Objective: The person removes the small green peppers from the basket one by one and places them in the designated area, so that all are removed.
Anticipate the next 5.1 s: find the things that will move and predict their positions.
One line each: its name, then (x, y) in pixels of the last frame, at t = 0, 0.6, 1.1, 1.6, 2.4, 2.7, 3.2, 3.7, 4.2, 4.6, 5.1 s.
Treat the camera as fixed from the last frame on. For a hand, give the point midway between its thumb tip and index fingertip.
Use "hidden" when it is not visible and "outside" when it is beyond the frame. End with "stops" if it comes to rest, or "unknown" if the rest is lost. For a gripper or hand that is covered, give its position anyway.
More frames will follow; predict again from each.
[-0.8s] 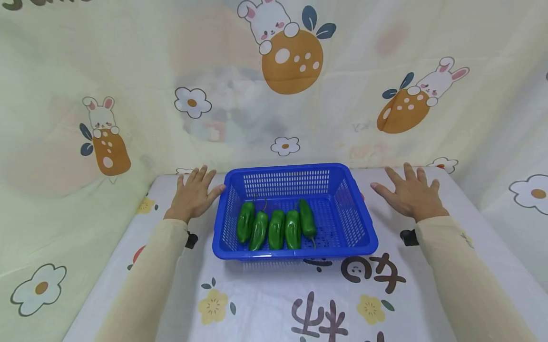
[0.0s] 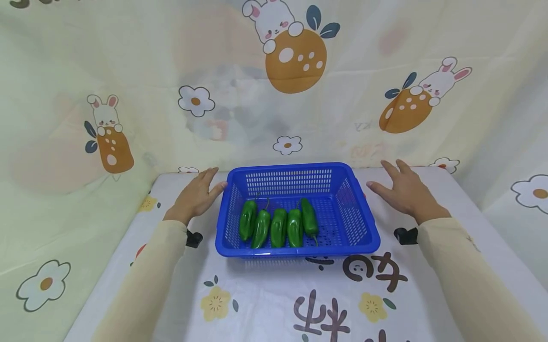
small green pepper: (309, 218) (309, 218) (309, 218) (309, 218) (309, 218) (309, 218) (312, 216) (313, 215) (314, 216) (313, 212) (317, 201)
left hand: (232, 174) (233, 188) (239, 193) (241, 198) stops
right hand: (382, 172) (350, 172) (326, 185) (318, 195) (314, 207) (314, 210) (316, 210) (316, 208) (316, 211) (315, 207) (319, 196)

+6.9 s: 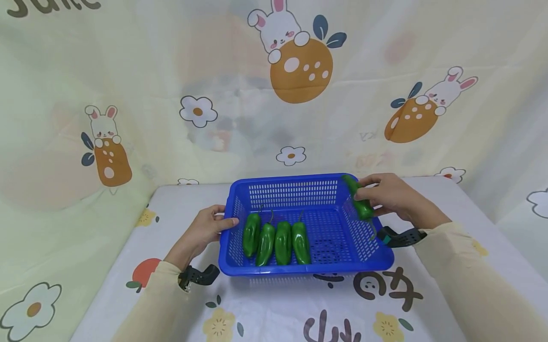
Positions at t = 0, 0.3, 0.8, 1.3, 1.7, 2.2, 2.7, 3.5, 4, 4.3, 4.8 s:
small green pepper: (359, 198) (365, 195) (378, 197) (386, 203) (388, 209) (387, 216) (385, 221) (383, 224) (385, 226) stops
right hand: (361, 191) (370, 188) (385, 187) (394, 195) (395, 202) (394, 210) (392, 215) (390, 219) (390, 216) (390, 216) (393, 211)

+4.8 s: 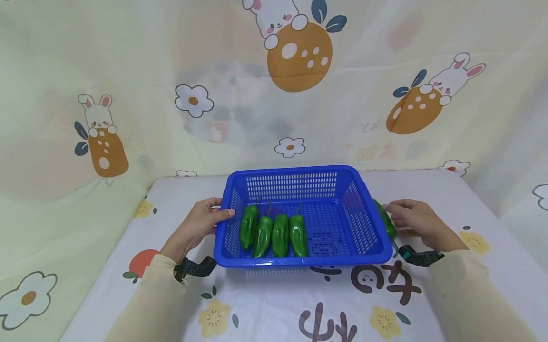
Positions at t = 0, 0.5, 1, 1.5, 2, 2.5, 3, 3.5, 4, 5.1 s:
small green pepper: (298, 236) (298, 236) (298, 236) (298, 236) (298, 236) (299, 236) (302, 237) (304, 232) (311, 222) (337, 203)
right hand: (394, 204) (387, 182) (344, 180) (315, 198) (307, 215) (303, 224) (304, 224) (305, 218) (310, 205) (336, 185)

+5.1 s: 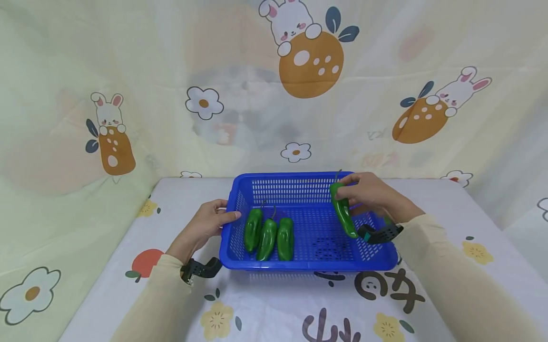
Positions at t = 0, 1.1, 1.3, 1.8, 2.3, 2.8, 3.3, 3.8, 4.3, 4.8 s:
small green pepper: (342, 209) (373, 204) (378, 204) (388, 207) (396, 210) (401, 214) (402, 217) (403, 222) stops
right hand: (341, 191) (371, 184) (376, 184) (389, 186) (396, 190) (401, 194) (403, 197) (406, 203) (406, 207) (407, 208)

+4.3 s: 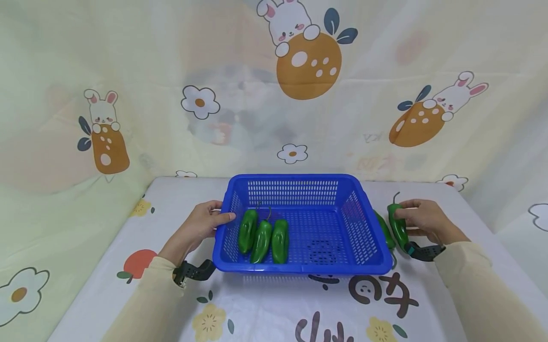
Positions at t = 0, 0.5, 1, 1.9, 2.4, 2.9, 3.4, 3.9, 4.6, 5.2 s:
right hand: (402, 210) (402, 212) (401, 212) (400, 214) (407, 210) (386, 185) (336, 185) (309, 194) (293, 219) (290, 231)

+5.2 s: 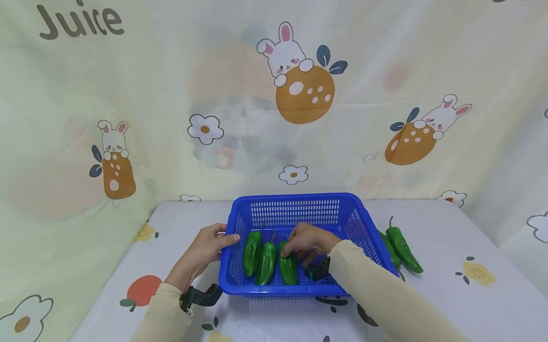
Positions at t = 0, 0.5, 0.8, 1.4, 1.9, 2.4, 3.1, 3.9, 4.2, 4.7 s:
small green pepper: (288, 263) (294, 262) (295, 261) (299, 249) (313, 235) (331, 226) (356, 218) (391, 217) (399, 221) (409, 228)
right hand: (294, 251) (295, 249) (296, 247) (300, 233) (313, 219) (330, 209) (356, 200) (391, 199) (400, 202) (411, 210)

